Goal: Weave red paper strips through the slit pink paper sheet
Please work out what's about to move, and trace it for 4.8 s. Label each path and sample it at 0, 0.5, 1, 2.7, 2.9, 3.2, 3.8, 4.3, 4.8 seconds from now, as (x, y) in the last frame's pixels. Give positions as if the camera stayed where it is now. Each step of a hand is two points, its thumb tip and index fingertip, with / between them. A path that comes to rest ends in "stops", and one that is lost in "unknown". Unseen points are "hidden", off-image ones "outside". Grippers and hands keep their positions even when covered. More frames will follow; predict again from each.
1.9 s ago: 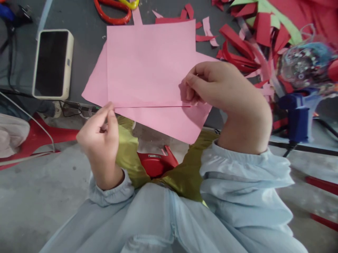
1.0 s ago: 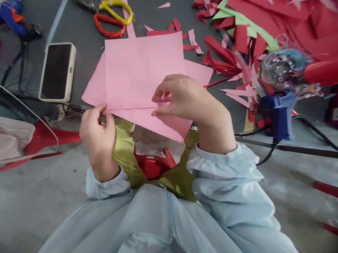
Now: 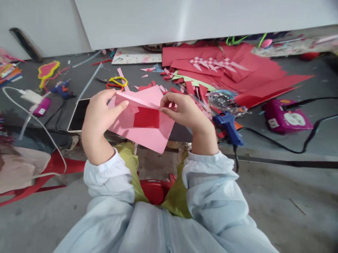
pink paper sheet with folded edge: (140, 100) (141, 104) stops
left hand: (125, 105)/(122, 96) (123, 110)/(122, 110) (127, 110)/(126, 110) unknown
right hand: (164, 110)/(164, 111) (164, 113)/(163, 112) (154, 115)/(154, 115) (150, 112)/(143, 117) (147, 113)/(143, 118) (147, 113)/(143, 117) (141, 117)/(142, 119) (143, 119)/(144, 122) (139, 119)/(140, 121)

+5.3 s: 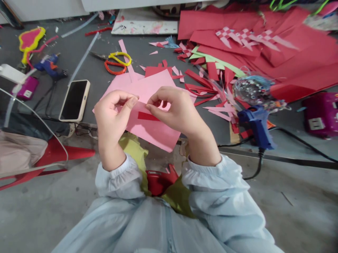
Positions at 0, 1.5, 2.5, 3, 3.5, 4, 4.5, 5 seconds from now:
pink paper sheet with folded edge: (148, 90) (141, 90) (143, 91) (143, 93) (142, 96) (143, 95) (143, 93) (142, 91)
left hand: (138, 97)/(136, 101) (109, 88)/(109, 93) (125, 96)/(125, 98) (127, 98)/(125, 99) (129, 99)/(127, 101) (145, 111)/(139, 108) (140, 106)/(136, 103) (129, 97)/(132, 97)
right hand: (149, 108)/(150, 110) (174, 92)/(171, 97) (158, 100)/(158, 101) (149, 116)/(149, 107) (152, 108)/(154, 110) (148, 110)/(147, 110) (153, 104)/(150, 108) (163, 101)/(160, 103)

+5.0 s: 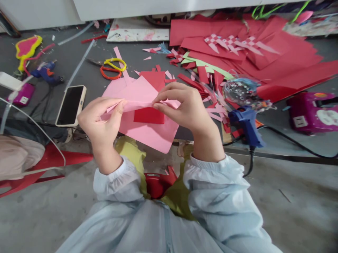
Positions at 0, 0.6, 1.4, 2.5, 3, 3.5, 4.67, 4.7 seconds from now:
pink paper sheet with folded edge: (136, 96) (136, 95) (137, 97) (137, 104) (136, 103) (137, 103) (135, 96) (135, 96)
left hand: (124, 102)/(127, 101) (126, 104)/(124, 103) (124, 104)/(125, 103) (115, 102)/(111, 101) (112, 102)/(107, 101) (110, 101)/(105, 100) (137, 107)/(137, 114) (137, 107)/(137, 114)
right hand: (157, 105)/(154, 107) (157, 110)/(154, 105) (157, 106)/(156, 105) (163, 104)/(165, 103) (158, 105)/(162, 105) (162, 99)/(167, 106) (143, 110)/(142, 112) (142, 110)/(142, 111)

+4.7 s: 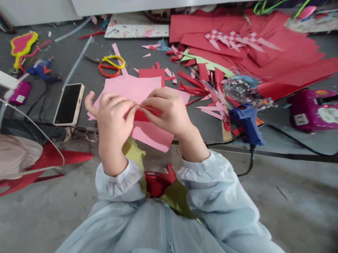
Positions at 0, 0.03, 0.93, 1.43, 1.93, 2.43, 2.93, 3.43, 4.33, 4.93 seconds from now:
pink paper sheet with folded edge: (134, 93) (134, 94) (132, 93) (132, 93) (135, 92) (146, 91) (152, 88) stops
left hand: (136, 105)/(137, 112) (136, 105)/(136, 112) (138, 106)/(139, 111) (142, 107)/(142, 112) (140, 107)/(140, 113) (132, 108)/(133, 114) (131, 108)/(131, 113) (130, 109)/(131, 114) (138, 110)/(139, 115) (128, 111)/(131, 116)
right hand: (143, 108)/(142, 110) (142, 108)/(141, 110) (150, 105)/(149, 106) (152, 107)/(154, 108) (154, 102)/(154, 105) (181, 85)/(184, 88) (201, 78)/(203, 76) (183, 94)/(183, 95) (152, 102)/(150, 109) (196, 88)/(194, 88)

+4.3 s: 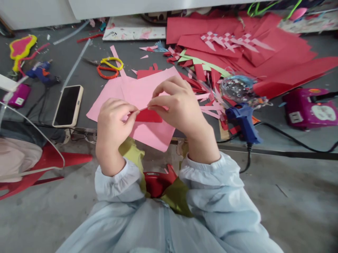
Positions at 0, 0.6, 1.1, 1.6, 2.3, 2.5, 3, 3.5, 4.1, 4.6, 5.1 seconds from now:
pink paper sheet with folded edge: (148, 91) (150, 91) (147, 90) (147, 95) (154, 108) (157, 117) (157, 115) (163, 113) (164, 112) (162, 113) (160, 113)
left hand: (136, 111)/(137, 115) (127, 112)/(129, 117) (128, 112)/(128, 115) (152, 122)/(151, 123) (167, 121)/(165, 123) (158, 92)/(160, 91) (166, 77)/(164, 84) (177, 80)/(173, 86) (184, 78)/(174, 85) (176, 76)/(170, 84) (176, 74)/(169, 82)
right hand: (150, 102)/(148, 109) (193, 88)/(191, 89) (204, 76)/(198, 99) (185, 73)/(178, 95) (176, 90)/(179, 84) (170, 95)/(174, 89) (166, 98)/(172, 90) (179, 76)/(178, 80) (179, 76)/(180, 82) (177, 80)/(177, 83) (175, 78)/(176, 83)

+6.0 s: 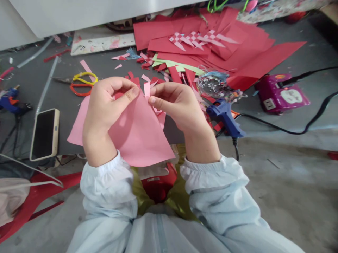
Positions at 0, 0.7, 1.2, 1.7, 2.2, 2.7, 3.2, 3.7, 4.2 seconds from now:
left hand: (143, 87)/(137, 94) (143, 87)/(136, 94) (140, 89)/(136, 93) (140, 88)/(134, 93) (140, 87)/(134, 92) (136, 87)/(135, 92) (137, 85)/(132, 91) (140, 84)/(129, 88) (137, 85)/(126, 87)
right hand: (145, 102)/(148, 97) (145, 99)/(152, 100) (145, 102)/(151, 103) (145, 102)/(152, 102) (144, 105)/(150, 105) (147, 108)/(152, 104) (146, 111)/(149, 106) (146, 105)/(152, 106) (144, 111)/(150, 108)

